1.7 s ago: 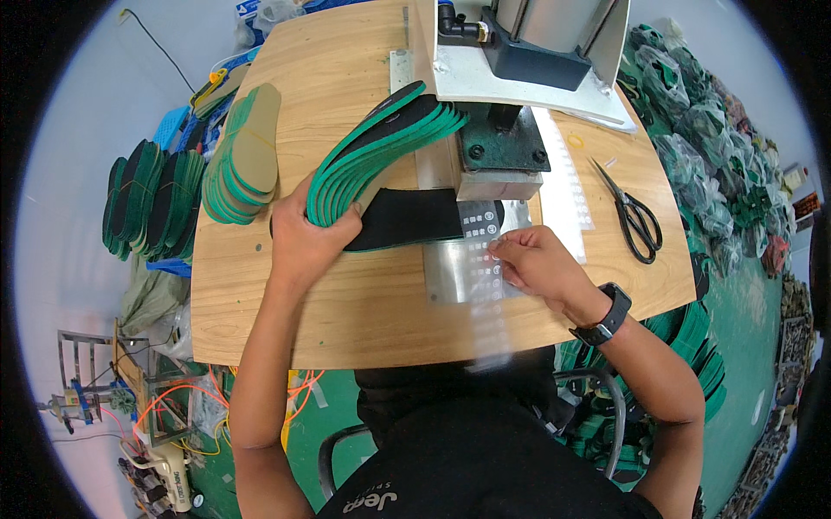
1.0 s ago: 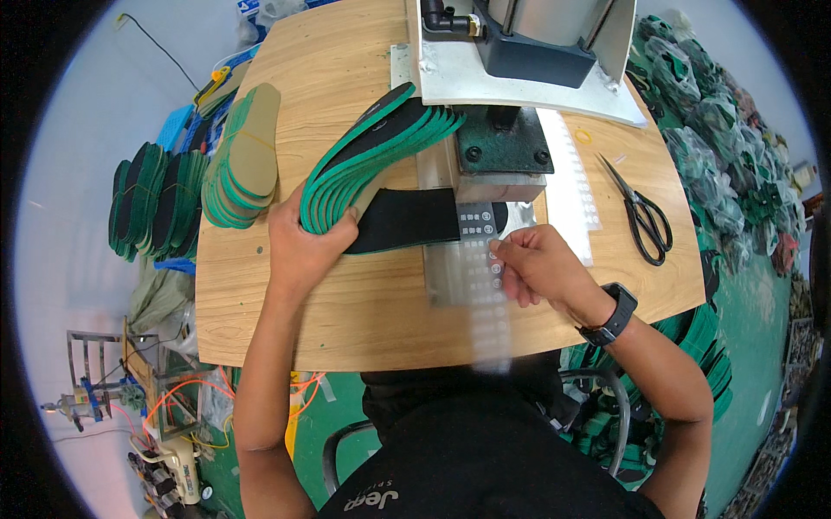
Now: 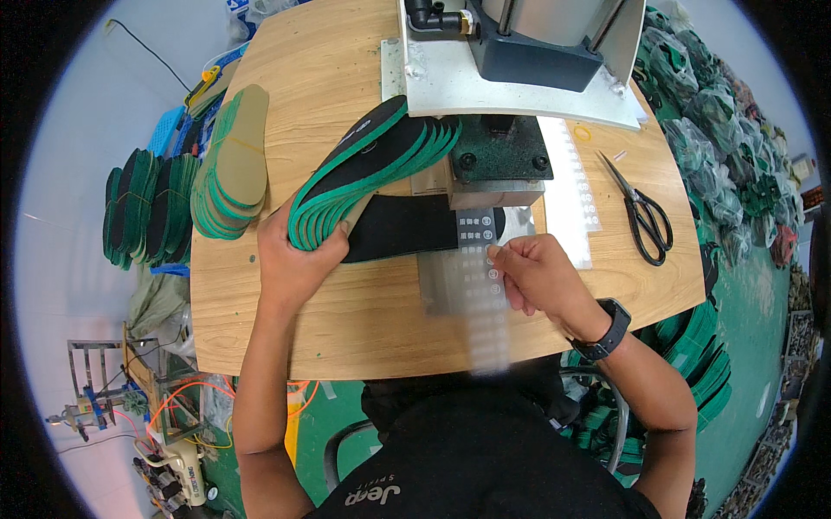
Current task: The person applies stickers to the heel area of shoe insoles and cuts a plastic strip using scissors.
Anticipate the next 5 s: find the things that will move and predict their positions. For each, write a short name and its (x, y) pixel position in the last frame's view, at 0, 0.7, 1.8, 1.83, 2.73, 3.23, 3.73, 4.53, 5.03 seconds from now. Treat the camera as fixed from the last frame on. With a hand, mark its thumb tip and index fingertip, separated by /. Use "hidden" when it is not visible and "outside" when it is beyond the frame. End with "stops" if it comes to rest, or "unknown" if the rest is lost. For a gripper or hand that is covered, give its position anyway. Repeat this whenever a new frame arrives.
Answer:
black and green insole stack with white logos: (364, 186) (362, 185) (394, 202) (388, 200) (367, 188) (347, 184) (353, 184) (367, 208) (378, 245)
clear plastic sticker strip: (483, 285) (479, 286) (487, 296) (493, 297) (479, 293) (484, 291) (484, 293) (490, 299) (570, 163)
left hand: (338, 228)/(326, 188) (340, 227)/(328, 181) (379, 255)/(366, 171) (378, 254)/(364, 171) (347, 222)/(339, 181) (322, 224)/(312, 205) (330, 223)/(317, 203) (341, 241)/(322, 195) (347, 280)/(347, 195)
right hand: (492, 249)/(504, 284) (491, 246)/(503, 282) (509, 257)/(510, 280) (516, 258)/(515, 280) (501, 249)/(504, 271) (496, 247)/(503, 274) (496, 246)/(502, 273) (503, 251)/(502, 268) (639, 117)/(628, 110)

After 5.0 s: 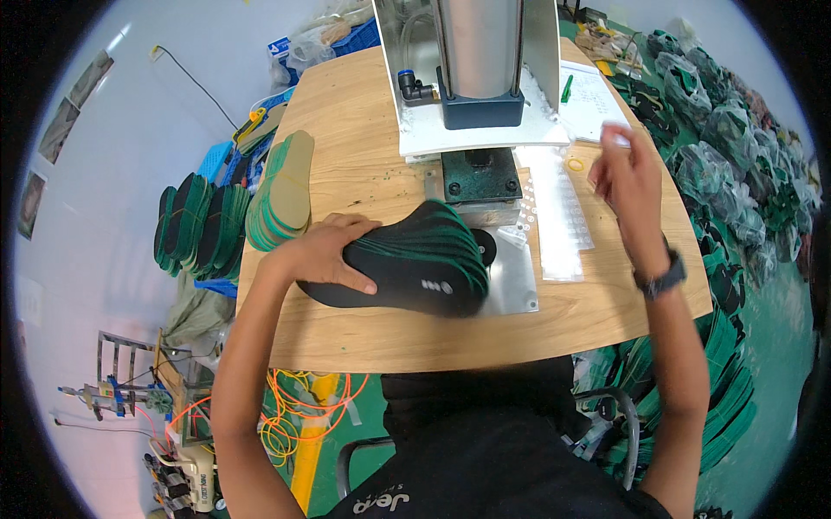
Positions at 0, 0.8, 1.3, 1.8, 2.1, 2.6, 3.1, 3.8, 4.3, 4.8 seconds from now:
black and green insole stack with white logos: (400, 263) (376, 317) (704, 210) (676, 226) stops
tan-backed green and black insole stack: (280, 191) (280, 191) (285, 191) (281, 275) (312, 365) (427, 402) (400, 373) (416, 313) (415, 315) (406, 312)
left hand: (372, 287)/(376, 222) (303, 335)/(296, 263) (277, 174)/(260, 177) (274, 317)/(269, 277) (330, 407)/(342, 336) (386, 421)/(397, 368) (376, 404)/(388, 372) (377, 341)/(353, 272) (362, 348)/(344, 297) (362, 346)/(332, 295)
right hand: (604, 137)/(599, 134) (372, 354)/(373, 312) (713, 207)/(717, 205) (506, 307)/(500, 275) (379, 410)/(364, 380) outside/(540, 511) (427, 399)/(383, 315) (477, 337)/(484, 273) (480, 342)/(486, 273) (477, 341)/(484, 257)

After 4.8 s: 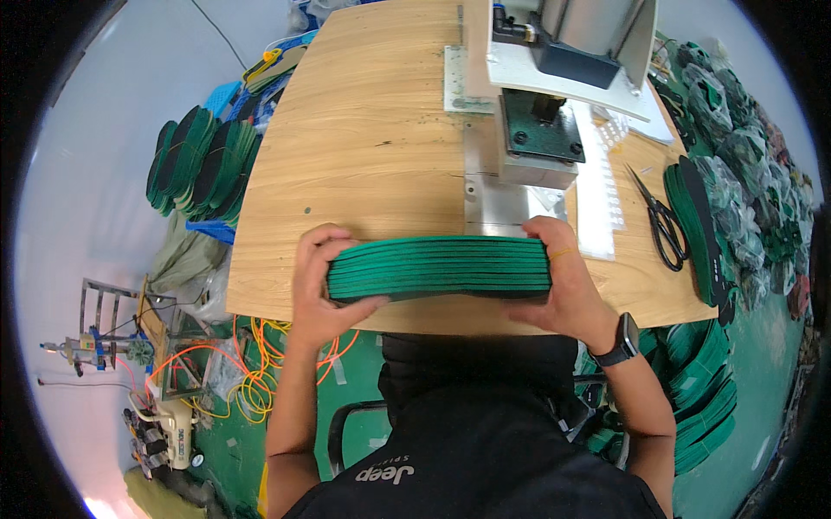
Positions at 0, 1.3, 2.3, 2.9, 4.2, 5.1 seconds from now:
tan-backed green and black insole stack: (438, 267) (434, 260) (439, 251) (443, 190) stops
clear plastic sticker strip: (588, 156) (588, 156) (588, 156) (588, 156) (625, 265) (534, 349)
black scissors: (662, 222) (662, 222) (662, 222) (662, 222) (662, 222) (645, 237)
left hand: (378, 301)/(352, 240) (310, 226)/(341, 207) (359, 293)/(332, 200) (376, 232)/(346, 137) (486, 286)/(503, 307) (525, 350)/(534, 344)
right hand: (507, 307)/(529, 218) (537, 249)/(544, 219) (531, 287)/(549, 229) (528, 222)/(544, 190) (646, 308)/(648, 291) (655, 259)/(667, 233)

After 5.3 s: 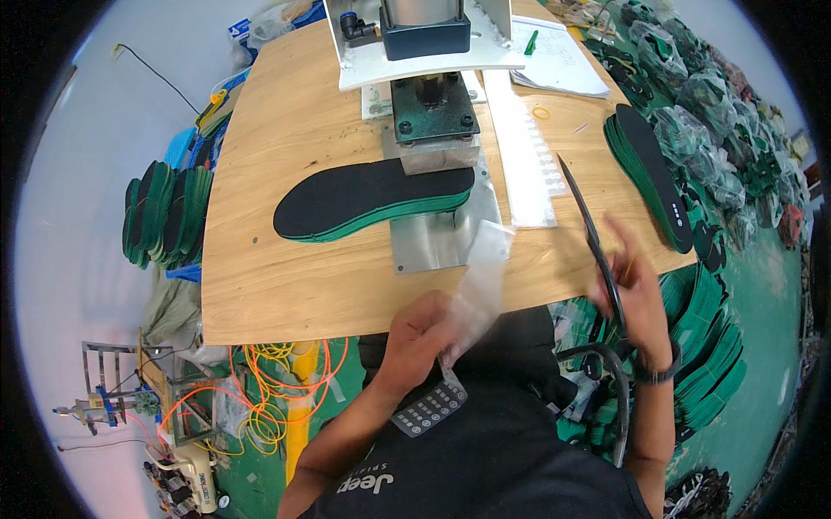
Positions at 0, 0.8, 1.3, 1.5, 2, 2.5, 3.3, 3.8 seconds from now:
clear plastic sticker strip: (457, 340) (464, 325) (493, 329) (491, 329) (463, 331) (502, 340) (462, 250) (455, 244)
black scissors: (601, 259) (537, 388) (537, 386) (531, 381) (596, 328) (603, 167) stops
left hand: (452, 329)/(460, 323) (454, 314)/(456, 314) (478, 336)/(469, 331) (478, 336)/(469, 331) (459, 329)/(451, 320) (495, 332)/(506, 325) (387, 195)/(378, 148) (403, 214)/(387, 160)
right hand: (591, 287)/(603, 228) (546, 442)/(513, 369) (539, 438)/(511, 353) (540, 440)/(508, 353) (574, 362)/(577, 329) (554, 290)/(571, 228) (459, 220)/(455, 239) (456, 197)/(451, 209)

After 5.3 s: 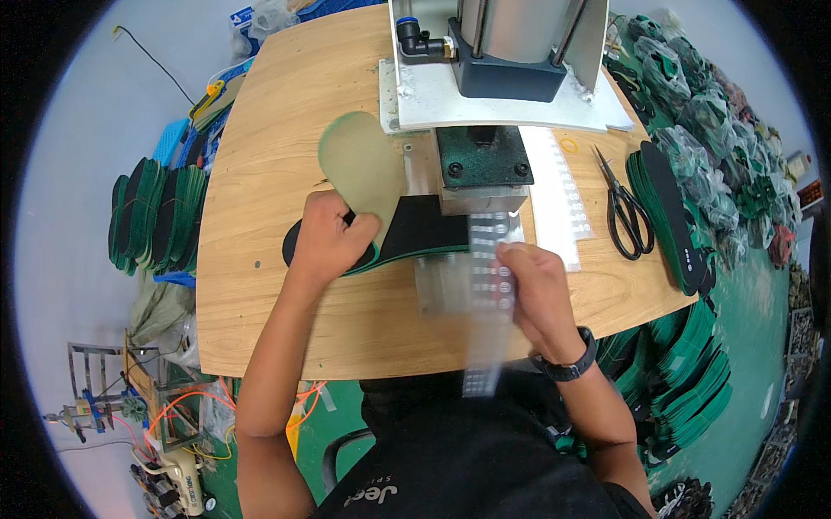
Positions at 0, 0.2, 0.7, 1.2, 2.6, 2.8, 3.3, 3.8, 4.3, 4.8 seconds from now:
tan-backed green and black insole stack: (390, 221) (392, 220) (395, 229) (405, 220) (407, 225) (406, 217) (374, 205) (375, 204) (385, 204) (409, 216)
left hand: (372, 217)/(366, 217) (374, 219)/(370, 217) (401, 236)/(398, 208) (414, 245)/(411, 197) (421, 254)/(406, 185) (415, 249)/(404, 187) (361, 203)/(361, 213) (366, 205)/(364, 216) (381, 218)/(381, 212) (417, 251)/(411, 200)

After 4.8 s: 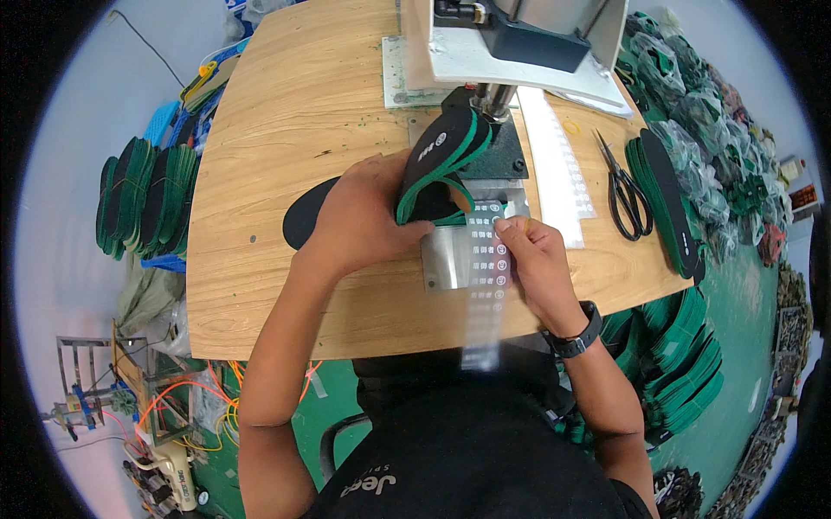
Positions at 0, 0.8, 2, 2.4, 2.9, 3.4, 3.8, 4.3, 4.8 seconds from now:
tan-backed green and black insole stack: (413, 189) (370, 173) (362, 173) (367, 170) (407, 183) (401, 186) (356, 172) (372, 171) (397, 174)
clear plastic sticker strip: (487, 280) (488, 271) (489, 263) (486, 266) (485, 271) (503, 255) (492, 255) (479, 256) (480, 266)
left hand: (423, 223)/(417, 171) (362, 177)/(364, 174) (358, 186)/(374, 147) (364, 186)/(371, 157) (405, 211)/(399, 152) (402, 214)/(397, 172) (357, 183)/(354, 158) (365, 186)/(363, 169) (389, 204)/(381, 163)
right hand: (506, 220)/(498, 244) (498, 218)/(500, 245) (507, 212)/(502, 234) (495, 218)/(499, 247) (495, 215)/(499, 248) (520, 221)/(515, 243) (510, 225)/(507, 247) (494, 217)/(495, 244) (492, 220)/(496, 249)

